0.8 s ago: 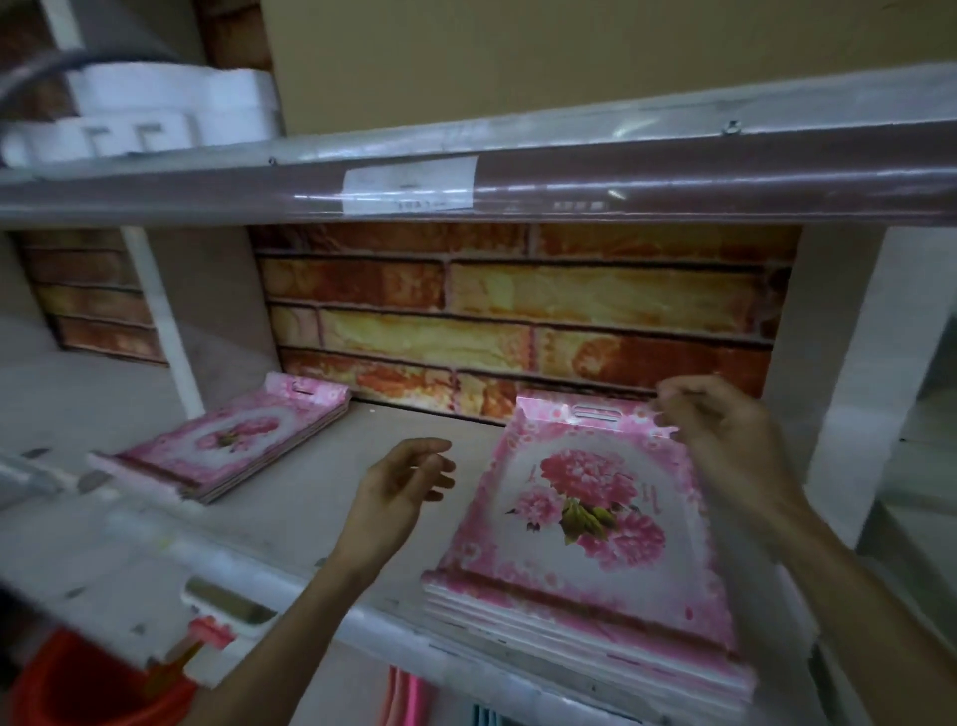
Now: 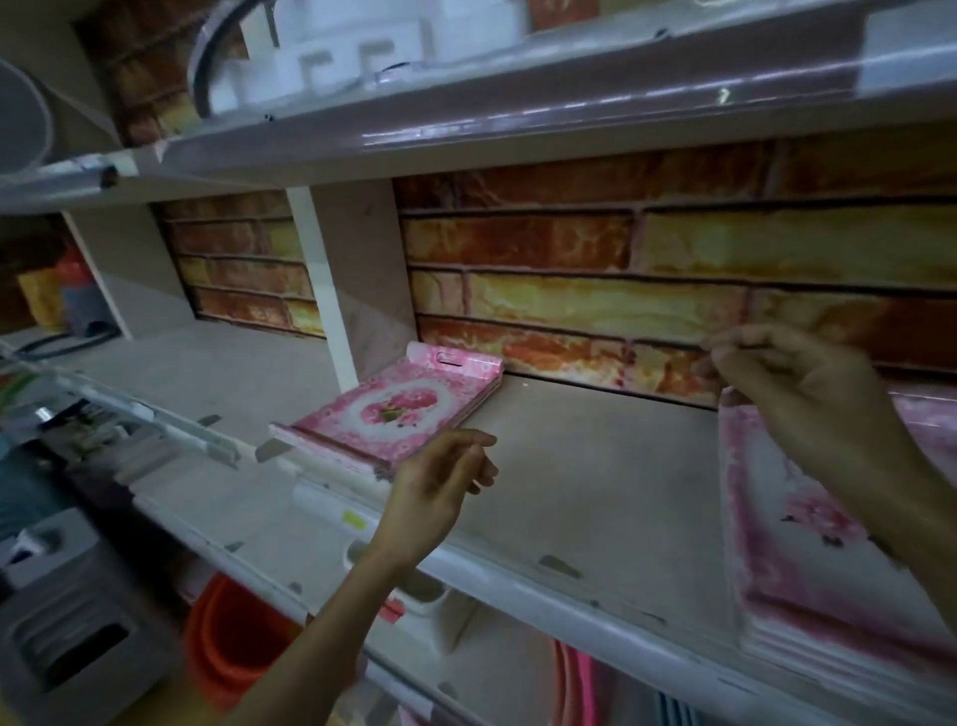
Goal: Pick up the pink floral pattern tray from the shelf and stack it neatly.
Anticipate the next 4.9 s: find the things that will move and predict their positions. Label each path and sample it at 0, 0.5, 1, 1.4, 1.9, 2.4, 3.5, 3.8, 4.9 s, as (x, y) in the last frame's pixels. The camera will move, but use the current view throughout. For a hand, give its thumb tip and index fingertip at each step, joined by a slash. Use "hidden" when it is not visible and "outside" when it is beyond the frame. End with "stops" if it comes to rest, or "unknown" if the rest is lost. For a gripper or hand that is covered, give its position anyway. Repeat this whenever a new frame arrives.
stack of smaller pink floral trays: (396, 410) (384, 405) (381, 401) (391, 390) (414, 388) (494, 392) (946, 479) (927, 506) (921, 530)
left hand: (473, 449)/(490, 444) (381, 478)/(391, 455) (367, 464)/(376, 456) (383, 428)/(390, 420) (377, 396)/(399, 384) (413, 353)/(423, 381) (797, 407)/(787, 445) (795, 434)/(773, 468) (779, 466)/(742, 491)
right hand: (720, 355)/(710, 352) (524, 387)/(510, 384) (475, 417)/(468, 419) (427, 384)/(416, 393) (461, 387)/(459, 390) (538, 353)/(543, 347) outside outside outside

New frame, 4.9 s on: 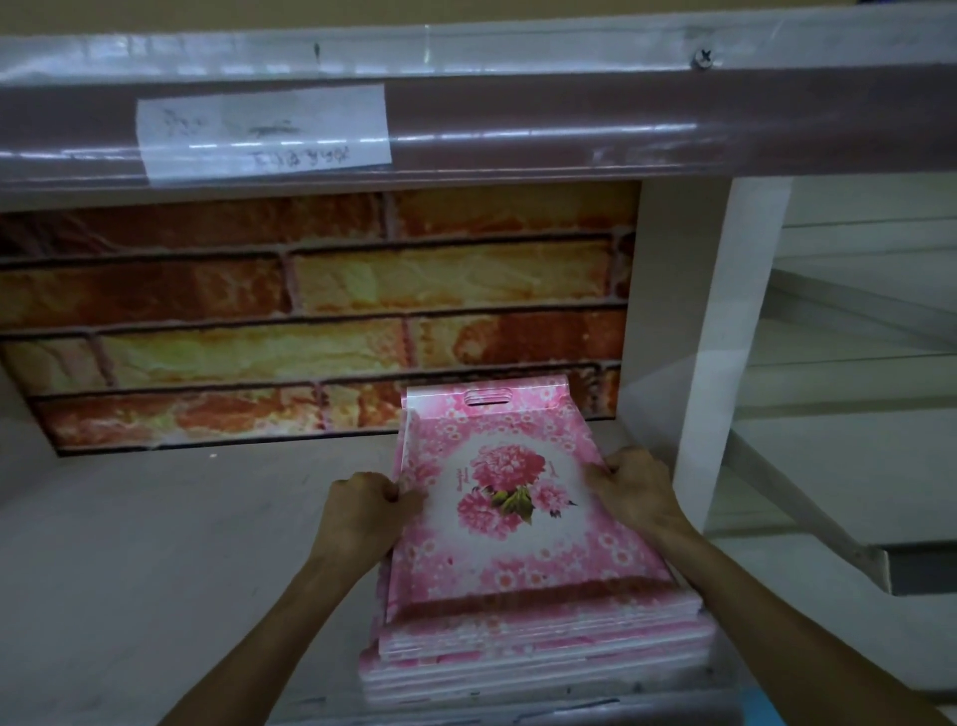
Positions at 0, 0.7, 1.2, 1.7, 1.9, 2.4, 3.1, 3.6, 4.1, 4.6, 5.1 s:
stack of smaller pink floral trays: (516, 506) (509, 510) (508, 501) (508, 489) (505, 493) (420, 505) outside hidden hidden hidden outside
stack of larger pink floral trays: (538, 663) (538, 663) (533, 655) (530, 631) (540, 641) outside outside hidden hidden hidden outside
left hand: (416, 487)/(393, 521) (384, 481)/(409, 489) (382, 464)/(439, 472) (417, 453)/(437, 464) (411, 458)/(425, 482) (272, 480)/(298, 504) unknown
right hand: (595, 463)/(613, 494) (632, 464)/(614, 479) (614, 455)/(586, 476) (589, 439)/(586, 466) (592, 442)/(585, 471) (514, 421)/(497, 434) outside outside unknown

